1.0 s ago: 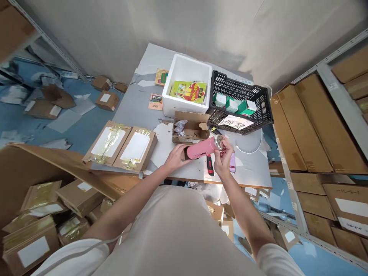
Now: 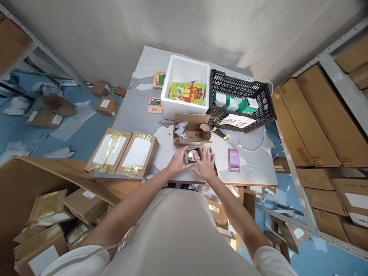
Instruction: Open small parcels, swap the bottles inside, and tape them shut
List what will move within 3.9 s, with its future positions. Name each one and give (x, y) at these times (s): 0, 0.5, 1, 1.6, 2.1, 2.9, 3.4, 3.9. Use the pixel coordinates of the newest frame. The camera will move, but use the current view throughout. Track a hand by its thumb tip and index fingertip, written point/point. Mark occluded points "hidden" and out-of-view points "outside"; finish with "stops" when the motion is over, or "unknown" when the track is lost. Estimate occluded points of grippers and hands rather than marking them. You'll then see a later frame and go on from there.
green and white bottle carton: (191, 156) (192, 157) (195, 157) (195, 155) (193, 156) (237, 127) (263, 110) (263, 110)
open cardboard box with crumpled paper: (191, 130) (191, 130) (191, 130) (191, 130) (191, 130) (191, 130) (191, 130) (191, 138)
left hand: (193, 164)/(190, 147) (192, 165)/(191, 157) (195, 166)/(191, 148) (193, 162)/(192, 148) (180, 150)/(184, 141) (183, 144)/(183, 139) (178, 145)/(167, 132) (178, 148)/(174, 140)
right hand: (190, 168)/(193, 153) (199, 154)/(197, 154) (199, 163)/(194, 154) (195, 169)/(192, 156) (194, 164)/(191, 157) unknown

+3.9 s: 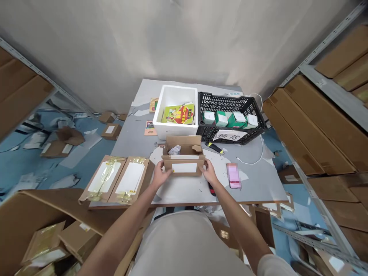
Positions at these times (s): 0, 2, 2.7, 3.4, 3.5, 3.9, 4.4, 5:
small taped cardboard parcel: hidden (221, 184) (181, 173) (181, 177) stops
red and black utility knife: (211, 188) (211, 188) (211, 188) (213, 173) (208, 167) (179, 180) (198, 181) (213, 188)
left hand: (172, 169)/(167, 161) (199, 193)/(196, 180) (169, 174)/(164, 173) (171, 191)/(173, 185) (171, 190)/(173, 185) (171, 190)/(174, 184) (172, 189)/(175, 184) (179, 191)/(178, 170)
right hand: (200, 168)/(201, 159) (231, 206)/(242, 192) (196, 175)/(201, 167) (213, 181)/(216, 169) (209, 176)/(209, 163) (187, 181)/(173, 175) (207, 182)/(192, 177) (215, 190)/(215, 180)

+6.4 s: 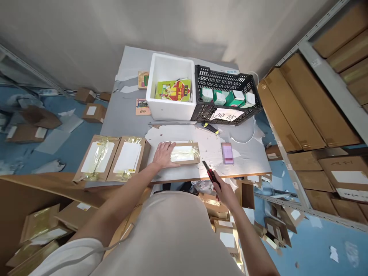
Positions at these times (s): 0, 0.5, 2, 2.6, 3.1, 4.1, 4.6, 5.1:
red and black utility knife: (211, 175) (195, 151) (202, 162) (204, 159) (206, 164) (210, 156) stops
left hand: (180, 164)/(176, 143) (173, 164)/(170, 156) (176, 161)/(171, 144) (178, 163)/(172, 143) (178, 164)/(172, 144) (171, 154)/(162, 140) (169, 159)/(156, 151) (166, 151)/(159, 150)
right hand: (213, 180)/(214, 170) (193, 153)/(192, 152) (204, 165)/(204, 156) (207, 162)/(202, 153) (206, 167)/(202, 156) (211, 164)/(213, 157) (183, 154)/(184, 140) (186, 136)/(191, 129)

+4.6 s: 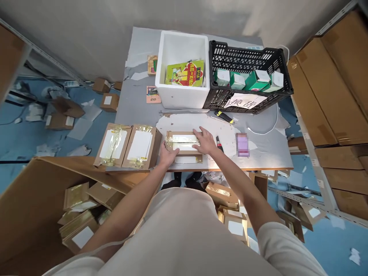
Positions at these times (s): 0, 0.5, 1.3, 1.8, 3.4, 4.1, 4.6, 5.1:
small taped cardboard parcel: (184, 146) (187, 143) (186, 144) (192, 152) (237, 175) (259, 227) (261, 235) hidden
left hand: (178, 149)/(166, 141) (176, 141)/(168, 139) (171, 130)/(171, 132) (183, 138)/(179, 136) (196, 191)/(215, 151) (272, 211)/(267, 204) (251, 184)/(245, 182) (201, 157)/(195, 154)
right hand: (193, 144)/(195, 129) (196, 125)/(202, 118) (194, 160)/(193, 161) (209, 161)/(201, 154) (233, 188)/(237, 183) (281, 268)/(270, 251) (268, 266)/(258, 257) unknown

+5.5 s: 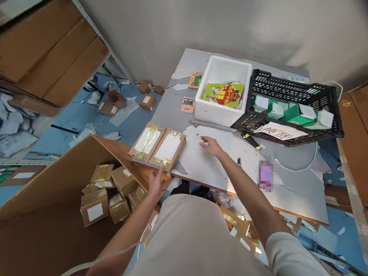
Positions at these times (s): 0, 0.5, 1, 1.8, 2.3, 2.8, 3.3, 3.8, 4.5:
small taped cardboard parcel: (168, 150) (175, 152) (214, 159) (212, 160) stops
left hand: (161, 167)/(159, 169) (164, 161)/(164, 158) (200, 152)/(198, 149) (197, 158)/(196, 154) (193, 156)/(194, 154) (196, 165)/(197, 161) (197, 152)/(194, 160) (193, 167)/(193, 157) (196, 153)/(196, 156)
right hand: (201, 143)/(200, 138) (192, 145)/(192, 141) (230, 171)/(233, 169) (230, 168)/(228, 165) unknown

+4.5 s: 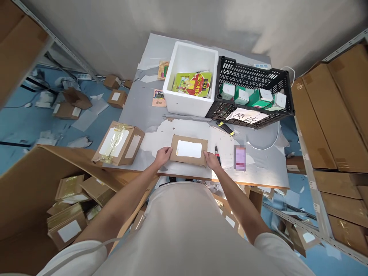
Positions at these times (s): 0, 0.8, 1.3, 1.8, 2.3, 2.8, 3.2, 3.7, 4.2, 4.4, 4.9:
red and black utility knife: (217, 156) (217, 156) (217, 156) (217, 156) (189, 144) (187, 143) (216, 150) (225, 154) (217, 155) stops
left hand: (172, 148)/(173, 151) (173, 161)/(172, 154) (172, 146)/(172, 149) (174, 150)/(169, 145) (179, 159)/(183, 152) (178, 159)/(182, 152) (174, 157)/(182, 152) (187, 161)/(186, 143) (190, 158)/(191, 137) stops
right hand: (204, 152)/(204, 158) (202, 167)/(203, 154) (207, 150)/(207, 158) (215, 164)/(220, 158) (195, 150)/(187, 142) (192, 147)/(179, 144) (218, 153)/(205, 149) (227, 161)/(226, 150) (218, 161)/(218, 150) stops

